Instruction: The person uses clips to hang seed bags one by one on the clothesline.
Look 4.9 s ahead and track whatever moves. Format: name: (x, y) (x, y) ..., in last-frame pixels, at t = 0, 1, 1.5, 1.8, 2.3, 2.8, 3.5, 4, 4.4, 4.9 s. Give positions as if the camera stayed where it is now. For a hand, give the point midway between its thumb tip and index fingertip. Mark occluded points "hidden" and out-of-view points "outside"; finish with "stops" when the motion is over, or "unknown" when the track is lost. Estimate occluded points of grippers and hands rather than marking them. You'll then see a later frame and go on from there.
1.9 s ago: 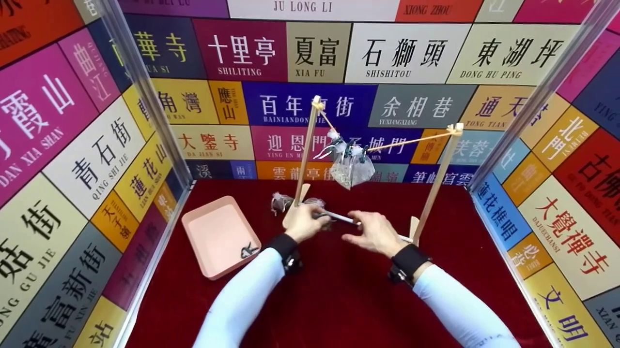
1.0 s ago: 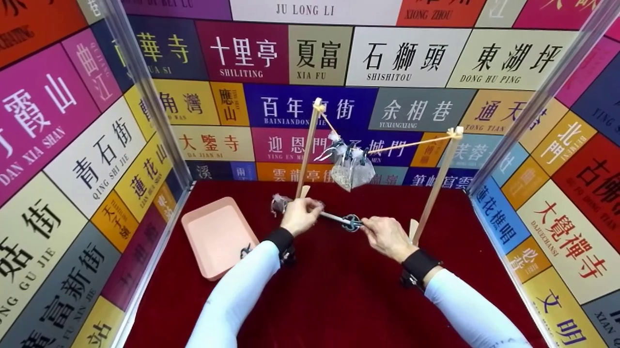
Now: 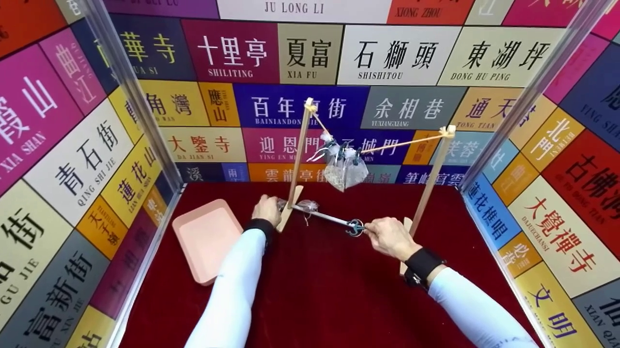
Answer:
dark teal clip: (356, 228) (363, 216) (371, 226) (377, 195) (378, 154) (372, 160) (374, 166) stops
small mesh seed bag: (281, 205) (318, 217) (377, 183) (367, 175) (368, 179) stops
left hand: (283, 202) (330, 193) (388, 161) (373, 145) (372, 145) (372, 149) (364, 171) (306, 197) (252, 213) (246, 239)
right hand: (374, 229) (384, 219) (393, 226) (403, 198) (404, 149) (388, 156) (387, 189) (389, 200) (388, 212) (388, 220)

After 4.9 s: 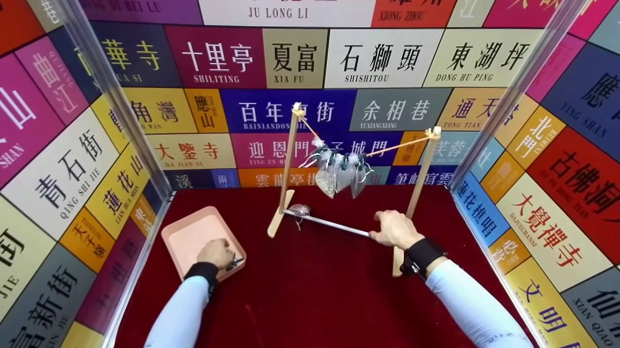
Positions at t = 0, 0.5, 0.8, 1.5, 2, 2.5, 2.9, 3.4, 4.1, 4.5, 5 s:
dark teal clip: (235, 262) (237, 258) hidden hidden hidden (323, 224) (326, 224) (344, 231) (345, 235) (345, 229) (336, 163)
small mesh seed bag: (300, 210) (300, 210) (300, 210) (300, 210) (300, 210) (300, 210) (300, 210) (300, 210) (300, 219) (300, 224) (276, 192)
left hand: (237, 246) (243, 254) (243, 255) (254, 226) (303, 218) (335, 220) (335, 216) (302, 199) (316, 203) (309, 201) (289, 166)
right hand: (379, 222) (376, 227) (377, 229) (372, 231) (352, 227) (333, 231) (339, 229) (362, 230) (359, 233) (361, 230) (355, 175)

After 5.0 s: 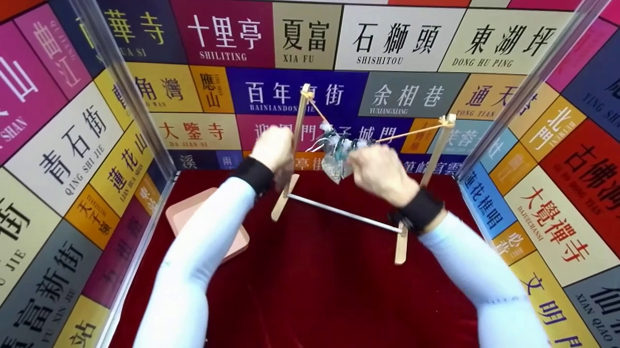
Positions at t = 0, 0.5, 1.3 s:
dark teal clip: (347, 149) (330, 119) (328, 121)
small mesh seed bag: (283, 176) (311, 137) (318, 141)
left hand: (296, 150) (313, 116) (327, 112)
right hand: (364, 162) (354, 120) (346, 118)

